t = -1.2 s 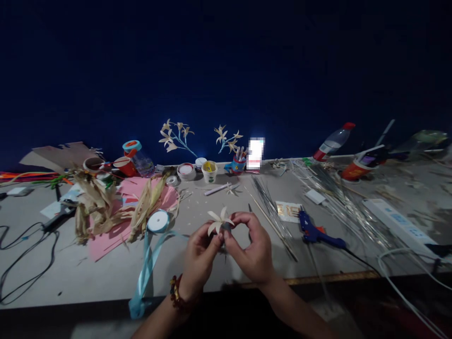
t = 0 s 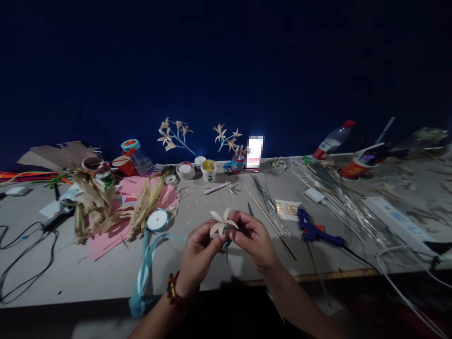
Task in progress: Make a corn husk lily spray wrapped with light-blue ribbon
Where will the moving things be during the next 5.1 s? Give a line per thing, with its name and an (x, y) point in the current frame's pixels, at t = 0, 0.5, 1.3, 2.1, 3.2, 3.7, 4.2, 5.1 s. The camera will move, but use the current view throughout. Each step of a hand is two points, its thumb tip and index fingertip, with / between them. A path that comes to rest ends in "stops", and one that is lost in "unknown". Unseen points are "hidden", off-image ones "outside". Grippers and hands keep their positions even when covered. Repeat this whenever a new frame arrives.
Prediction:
corn husk lily on a stem: (222, 222) (222, 222) (225, 218) (230, 224) (231, 218) stops
left hand: (225, 234)/(227, 234) (220, 227)/(220, 228) (221, 227)/(220, 224) (228, 233)/(228, 231) (224, 232)/(224, 229) (227, 232)/(224, 231) (223, 228)/(222, 226) (224, 231)/(222, 230)
right hand: (227, 230)/(233, 232) (225, 229)/(231, 231) (226, 227)/(231, 229) (228, 236)/(228, 223) (226, 230)/(230, 222) (227, 233)/(231, 223) (225, 227)/(232, 224) (225, 229)/(227, 226)

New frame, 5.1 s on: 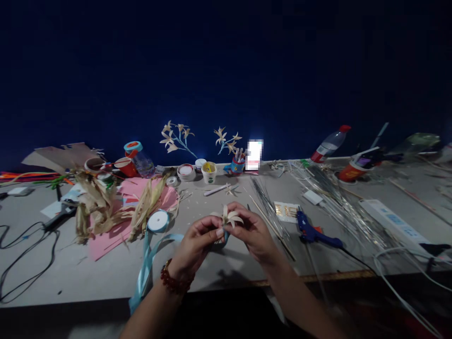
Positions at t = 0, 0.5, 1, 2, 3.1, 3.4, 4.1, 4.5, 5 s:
right hand: (225, 228)/(227, 225) (226, 225)/(230, 228) (229, 222)/(230, 223) (229, 217)/(231, 219) (226, 217)/(233, 220) (227, 218)/(231, 221) (228, 219)/(234, 221) (227, 224)/(229, 224) (229, 218)/(235, 223)

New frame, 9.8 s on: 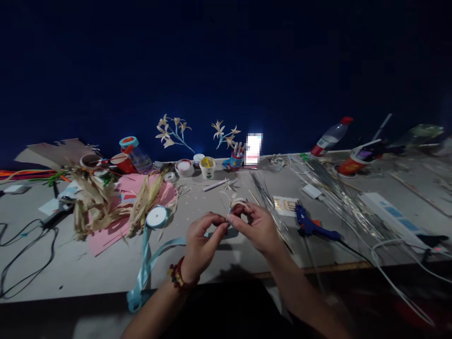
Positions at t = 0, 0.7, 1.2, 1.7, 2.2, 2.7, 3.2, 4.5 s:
corn husk lily on a stem: (234, 204) (232, 205) (232, 202) (231, 202) (233, 201) (237, 200) (234, 201) (226, 218)
light-blue ribbon strand: (150, 260) (151, 261) (151, 263) (152, 264) (158, 261) (156, 263) (153, 261) (159, 270)
right hand: (229, 216)/(233, 218) (227, 215)/(231, 221) (228, 216)/(233, 218) (227, 217)/(230, 217) (230, 214)/(233, 217) (231, 215)/(236, 219) (227, 218)/(230, 218) (230, 236)/(233, 235)

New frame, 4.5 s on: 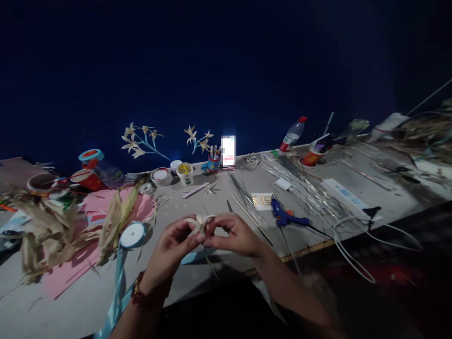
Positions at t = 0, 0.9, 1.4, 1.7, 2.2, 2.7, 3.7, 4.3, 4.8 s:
light-blue ribbon strand: (124, 301) (128, 298) (125, 298) (123, 298) (127, 296) (116, 303) (112, 304) (126, 292) (127, 281)
right hand: (205, 244)/(208, 242) (204, 245)/(209, 242) (201, 244)/(205, 243) (200, 240)/(206, 241) (200, 240)/(204, 238) (203, 231)/(206, 233) (201, 232)/(206, 235) (204, 232)/(206, 232) (202, 239)/(210, 236)

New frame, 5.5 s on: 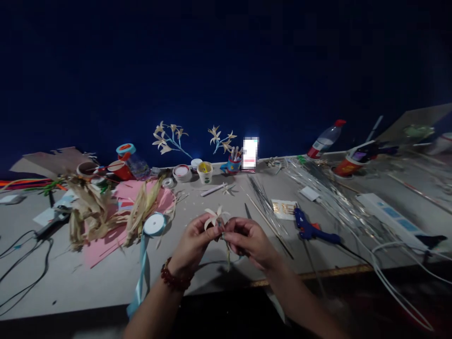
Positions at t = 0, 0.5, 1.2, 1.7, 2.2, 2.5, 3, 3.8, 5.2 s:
right hand: (224, 235)/(229, 238) (222, 231)/(228, 235) (222, 236)/(227, 240) (222, 234)/(225, 239) (221, 233)/(225, 236) (224, 230)/(225, 234) (223, 230)/(228, 233) (225, 230)/(230, 228) (223, 234)/(228, 233)

